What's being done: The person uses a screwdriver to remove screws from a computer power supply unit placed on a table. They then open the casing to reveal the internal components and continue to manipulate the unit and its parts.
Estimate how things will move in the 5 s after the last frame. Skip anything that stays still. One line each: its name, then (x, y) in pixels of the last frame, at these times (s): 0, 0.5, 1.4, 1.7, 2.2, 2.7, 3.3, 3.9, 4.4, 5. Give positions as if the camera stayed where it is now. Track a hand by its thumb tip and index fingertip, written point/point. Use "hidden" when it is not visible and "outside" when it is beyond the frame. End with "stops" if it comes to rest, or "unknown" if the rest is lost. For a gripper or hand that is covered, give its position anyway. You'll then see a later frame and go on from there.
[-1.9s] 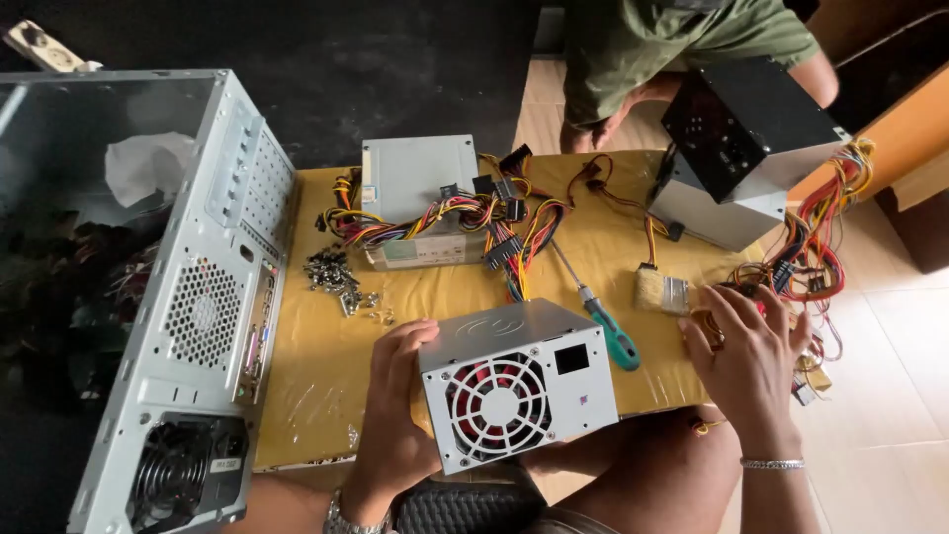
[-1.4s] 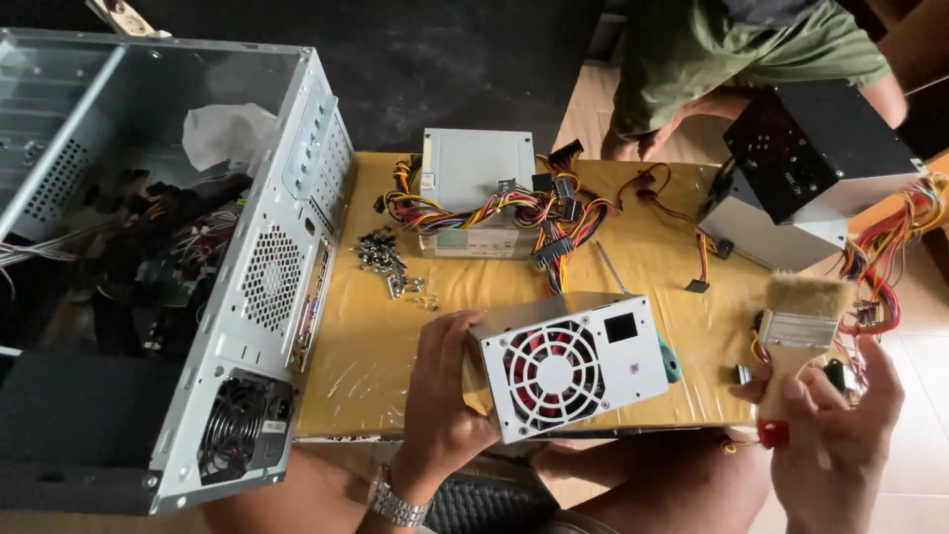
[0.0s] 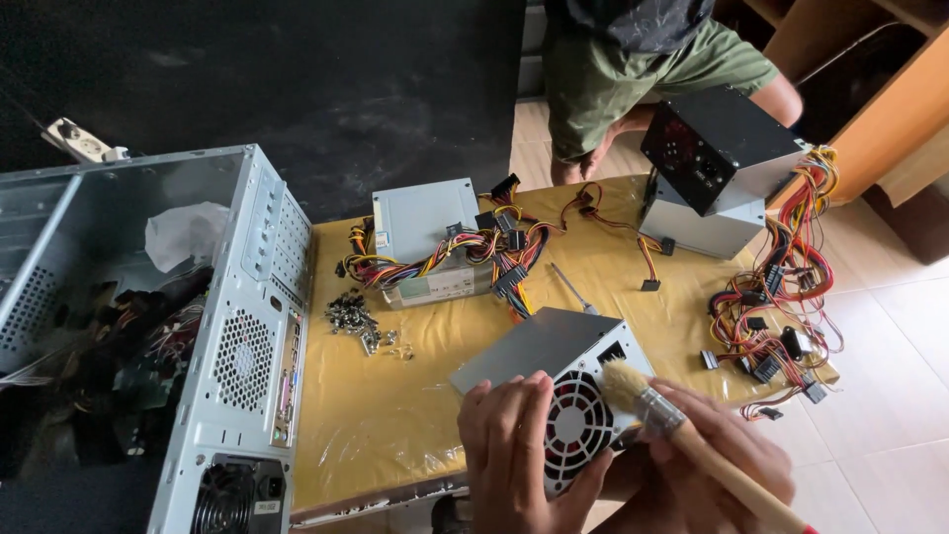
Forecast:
grey power supply with round fan grille and embossed logo: (556, 378) (562, 374) (568, 374) (568, 368) (555, 383) (576, 373) (570, 383) (570, 367) (567, 361) (569, 375)
wooden paintbrush with red tip: (685, 438) (607, 478) (565, 477) (578, 478) (671, 416) (579, 463) (692, 436) (634, 434) (604, 440) (693, 457)
left hand: (610, 442)/(543, 381) (564, 467)/(544, 389) (533, 437)/(530, 376) (544, 421)/(529, 382) (570, 428)/(507, 372) (587, 466)/(518, 372) (583, 429)/(521, 375) (606, 452)/(522, 378) (579, 472)/(517, 374) (555, 420)/(512, 368)
right hand: (652, 436)/(662, 388) (578, 472)/(584, 480) (555, 496)/(552, 455) (560, 471)/(561, 439) (638, 378)/(634, 369) (566, 470)/(578, 458) (658, 401)/(654, 386) (604, 433)/(610, 420) (577, 423)/(589, 392) (649, 440)/(654, 416)

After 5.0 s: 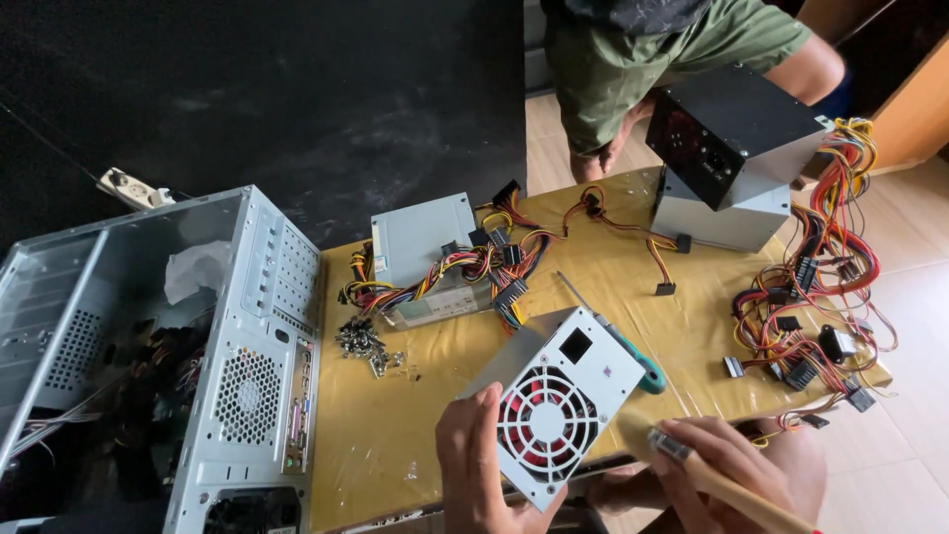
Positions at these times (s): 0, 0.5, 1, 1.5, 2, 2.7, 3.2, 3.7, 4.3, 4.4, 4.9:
grey power supply with round fan grille and embossed logo: (555, 398) (566, 406) (561, 415) (554, 419) (531, 445) (534, 400) (544, 379) (541, 373) stops
wooden paintbrush with red tip: (709, 475) (673, 493) (652, 507) (664, 529) (868, 472) (691, 330) (672, 305) stops
green-handled screwdriver: (617, 338) (617, 338) (617, 338) (617, 338) (617, 338) (617, 338) (686, 339) (762, 436) (648, 432) (656, 433) (659, 414)
left hand: (546, 443)/(490, 394) (533, 469)/(540, 457) (520, 478)/(530, 473) (523, 501)/(531, 497) outside/(523, 522) (536, 472)/(517, 472) (586, 451)/(551, 428) (609, 428)/(599, 398) (604, 420)/(591, 397) stops
right hand: (656, 458)/(662, 432) (634, 488)/(611, 394) (637, 496)/(610, 406) (626, 502)/(616, 426) (767, 483)/(768, 391) (683, 349)/(686, 314) (697, 360)/(714, 323) (862, 416)/(749, 409) (635, 473)/(703, 394) (628, 470)/(709, 397) (632, 425)/(713, 354)

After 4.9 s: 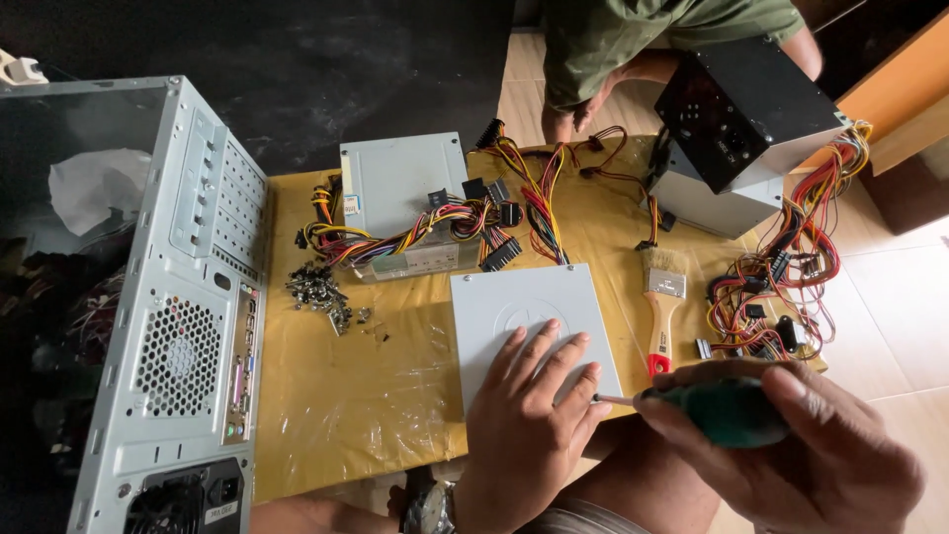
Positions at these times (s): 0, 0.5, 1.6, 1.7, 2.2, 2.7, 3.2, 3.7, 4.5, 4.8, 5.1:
green-handled screwdriver: (700, 411) (686, 359) (716, 360) (726, 361) (731, 358) (741, 368) (739, 376) (733, 373) (737, 388) (744, 380) (741, 379)
small casing screw: (596, 398) (606, 394) (634, 399) (640, 401) (635, 400) (637, 403) (639, 405) (636, 406) (622, 405) (618, 405) (605, 394)
left hand: (607, 394)/(593, 372) (608, 402)/(601, 374) (605, 413)/(624, 389) (605, 415)/(624, 388) (609, 415)/(624, 388) (608, 414)/(626, 390) (612, 410)/(622, 394) (611, 405)/(623, 392) (610, 404)/(622, 394) (613, 409)/(616, 399) (609, 401)/(608, 401)
right hand: (648, 412)/(780, 357) (702, 385)/(713, 285) (701, 368)/(762, 321) (797, 382)/(758, 308) (808, 382)/(776, 295) (824, 401)/(786, 310) (817, 420)/(775, 325) (804, 434)/(779, 322) (758, 403)/(792, 328) (795, 406)/(828, 324) (809, 398)/(748, 323)

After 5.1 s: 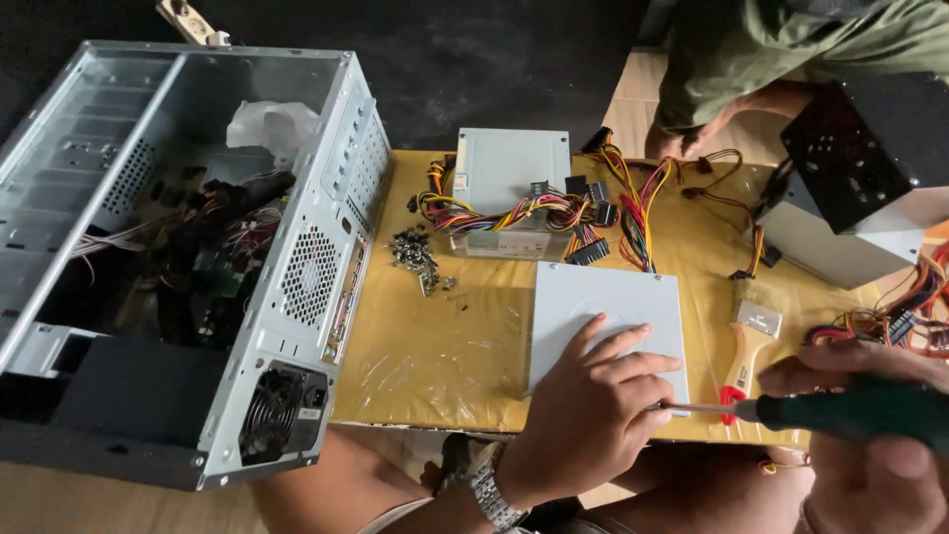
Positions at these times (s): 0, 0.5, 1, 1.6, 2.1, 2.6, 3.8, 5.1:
green-handled screwdriver: (816, 411) (851, 403) (875, 437) (807, 412) (836, 413) outside (824, 199) (744, 178)
small casing screw: (657, 277) (657, 277) (657, 277) (657, 277) (657, 277) (657, 277) (657, 277) (675, 251)
left hand: (666, 405)/(665, 406) (651, 401)/(658, 413) (655, 398)/(652, 419) (669, 403)/(660, 400) (680, 399)/(670, 408) (471, 327)/(465, 324) (661, 294)/(654, 270) (690, 254)/(676, 252)
right hand: (890, 437)/(836, 358) (928, 389)/(944, 316) outside/(938, 391) (791, 411)/(863, 383) (821, 413)/(903, 385) outside (842, 196)/(884, 139) (745, 181)/(781, 143)

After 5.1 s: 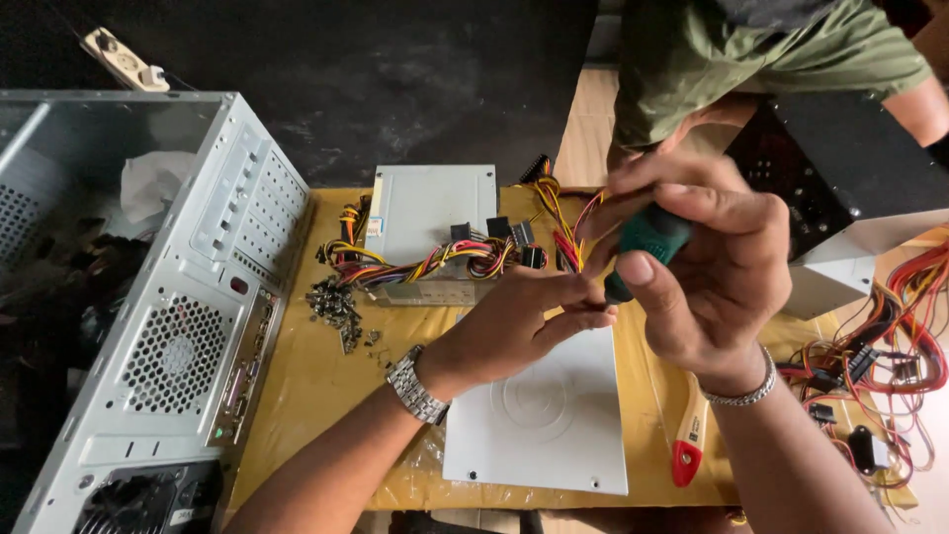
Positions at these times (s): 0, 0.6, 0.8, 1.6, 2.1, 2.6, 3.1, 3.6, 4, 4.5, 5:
green-handled screwdriver: (641, 252) (657, 246) (656, 240) (640, 223) (646, 230) (647, 238) (637, 237) (632, 231) (635, 244) (609, 215) (655, 186)
left hand: (611, 321)/(599, 315) (616, 323)/(605, 324) (614, 325)/(597, 326) (611, 321)/(591, 328) (612, 321)/(576, 324) (617, 324)/(577, 327) (616, 324)/(590, 334) (614, 326)/(587, 327) (610, 327)/(599, 319) (612, 321)/(580, 330) (598, 328)/(598, 335)
right hand: (641, 255)/(678, 210) (659, 262)/(714, 177) (633, 242)/(719, 163) (639, 246)/(686, 157) (608, 249)/(673, 175) (603, 274)/(688, 174) (586, 261)/(676, 200) (608, 269)/(694, 194) (589, 277)/(692, 194) (618, 250)/(680, 189) (677, 229)/(683, 174)

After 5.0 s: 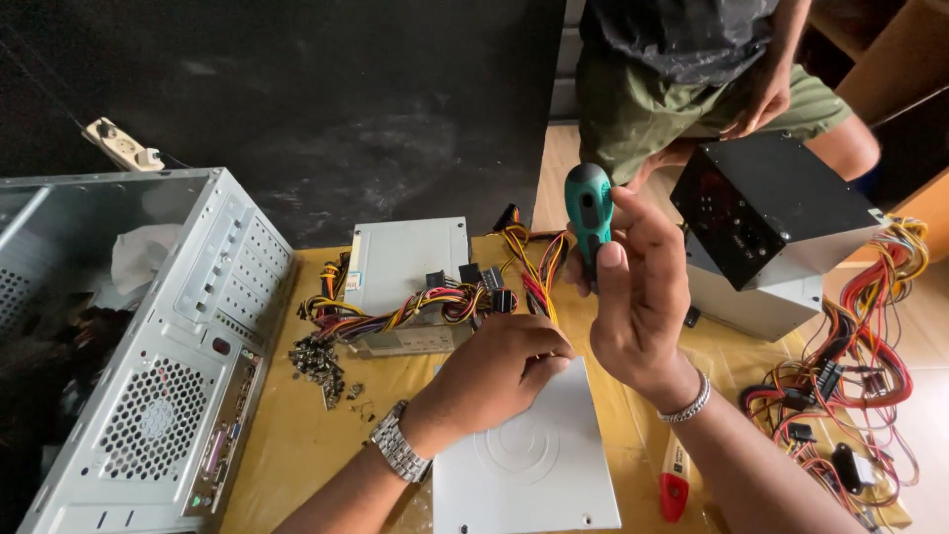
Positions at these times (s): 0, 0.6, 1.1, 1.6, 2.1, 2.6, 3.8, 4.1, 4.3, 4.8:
grey power supply with round fan grille and embossed logo: (523, 448) (523, 448) (523, 448) (523, 448) (523, 448) (523, 448) (523, 448) (523, 448) (523, 448) (587, 435)
green-handled screwdriver: (590, 220) (577, 228) (554, 246) (540, 279) (533, 291) (551, 268) (538, 284) (544, 272) (619, 221) (582, 258)
left hand: (567, 357)/(568, 365) (566, 356)/(549, 367) (566, 357)/(562, 359) (558, 354)/(569, 355) (562, 358)/(552, 366) (588, 361)/(577, 354) (350, 465)/(356, 447) (349, 509)/(352, 486) outside/(449, 494) (497, 391)/(493, 359)
right hand: (614, 255)/(613, 207) (601, 258)/(606, 211) (586, 272)/(592, 219) (560, 301)/(571, 261) (550, 316)/(554, 278) (577, 295)/(567, 252) (555, 299)/(554, 268) (553, 289)/(565, 265) (597, 242)/(663, 205) (563, 280)/(630, 197)

